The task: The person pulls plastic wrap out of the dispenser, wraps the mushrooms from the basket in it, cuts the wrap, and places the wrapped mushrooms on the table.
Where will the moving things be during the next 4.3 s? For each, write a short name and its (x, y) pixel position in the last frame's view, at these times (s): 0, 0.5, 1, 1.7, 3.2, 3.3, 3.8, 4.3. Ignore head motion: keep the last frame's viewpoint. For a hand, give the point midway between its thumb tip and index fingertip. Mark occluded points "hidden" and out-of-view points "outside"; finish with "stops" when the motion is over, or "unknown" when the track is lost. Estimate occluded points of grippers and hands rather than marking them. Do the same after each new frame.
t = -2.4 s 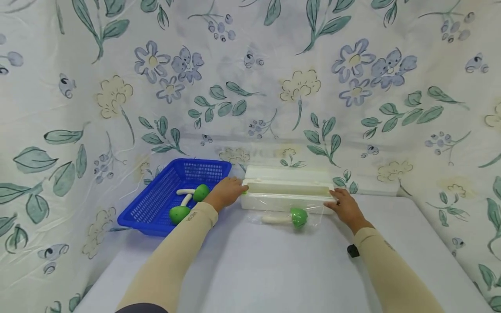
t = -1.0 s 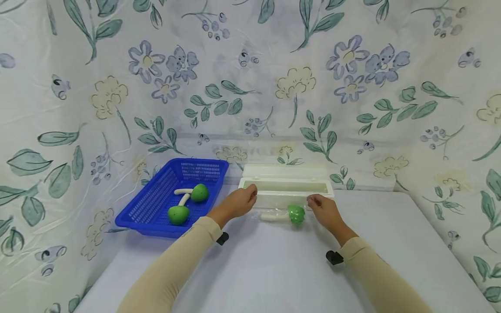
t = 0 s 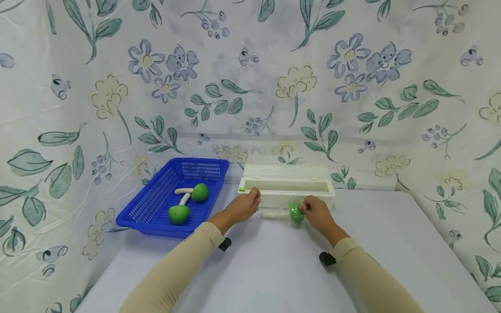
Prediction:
left hand: (248, 199) (265, 215) (272, 223) (267, 213) (270, 205) (271, 204) (275, 206) (270, 208)

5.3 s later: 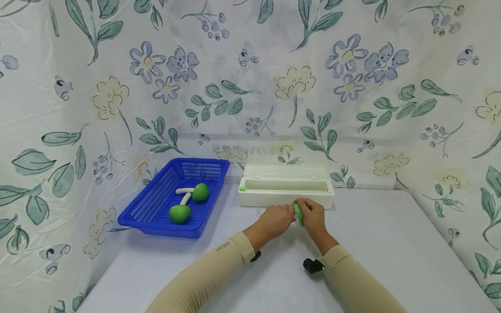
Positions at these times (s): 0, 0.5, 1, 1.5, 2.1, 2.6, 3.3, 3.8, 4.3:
green-capped toy mushroom in plastic wrap: (297, 214) (297, 213) (294, 216) (293, 221) (290, 227) stops
left hand: (279, 213) (272, 213) (265, 211) (266, 213) (265, 218) (266, 218) (263, 216) (269, 219) (266, 219)
right hand: (283, 200) (284, 200) (277, 216) (278, 225) (278, 235) (277, 230) (275, 232) (275, 237) (274, 230)

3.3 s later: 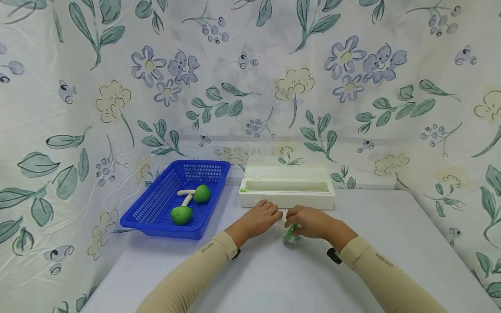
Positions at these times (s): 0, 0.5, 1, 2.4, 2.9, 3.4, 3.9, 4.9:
green-capped toy mushroom in plastic wrap: (289, 230) (289, 229) (288, 229) (286, 233) (290, 226) (290, 217) (291, 217) (290, 221)
right hand: (276, 232) (275, 237) (275, 231) (275, 236) (282, 230) (277, 218) (282, 218) (279, 221)

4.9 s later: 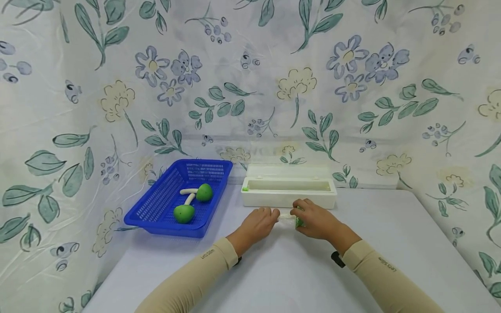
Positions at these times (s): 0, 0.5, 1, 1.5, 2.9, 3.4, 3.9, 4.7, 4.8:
green-capped toy mushroom in plastic wrap: (292, 220) (294, 216) (290, 204) (300, 198) (351, 205) (386, 206) (409, 209) (420, 220) (420, 220)
left hand: (262, 217) (261, 220) (264, 212) (281, 218) (240, 195) (238, 193) (239, 191) (241, 187) (241, 187)
right hand: (280, 220) (282, 212) (287, 219) (281, 206) (339, 212) (374, 216) (401, 218) (412, 226) (411, 224)

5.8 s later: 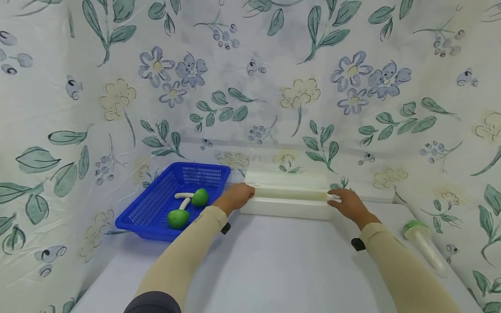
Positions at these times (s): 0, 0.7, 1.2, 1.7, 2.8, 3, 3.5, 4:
sheet of clear plastic wrap: hidden (287, 192) (287, 188) (289, 182) (290, 167) (290, 166) (291, 166) (294, 171)
left hand: (239, 196) (243, 188) (239, 182) (239, 173) (234, 145) (234, 142) (233, 141) (231, 154)
right hand: (314, 197) (306, 194) (310, 186) (313, 177) (322, 146) (324, 143) (330, 143) (337, 153)

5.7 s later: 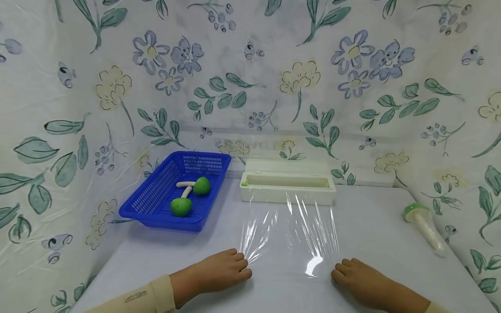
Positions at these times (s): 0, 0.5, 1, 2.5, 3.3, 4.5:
left hand: (232, 272) (231, 277) (225, 254) (176, 195) (171, 191) unknown
right hand: (327, 278) (325, 282) (325, 260) (315, 187) (313, 185) unknown

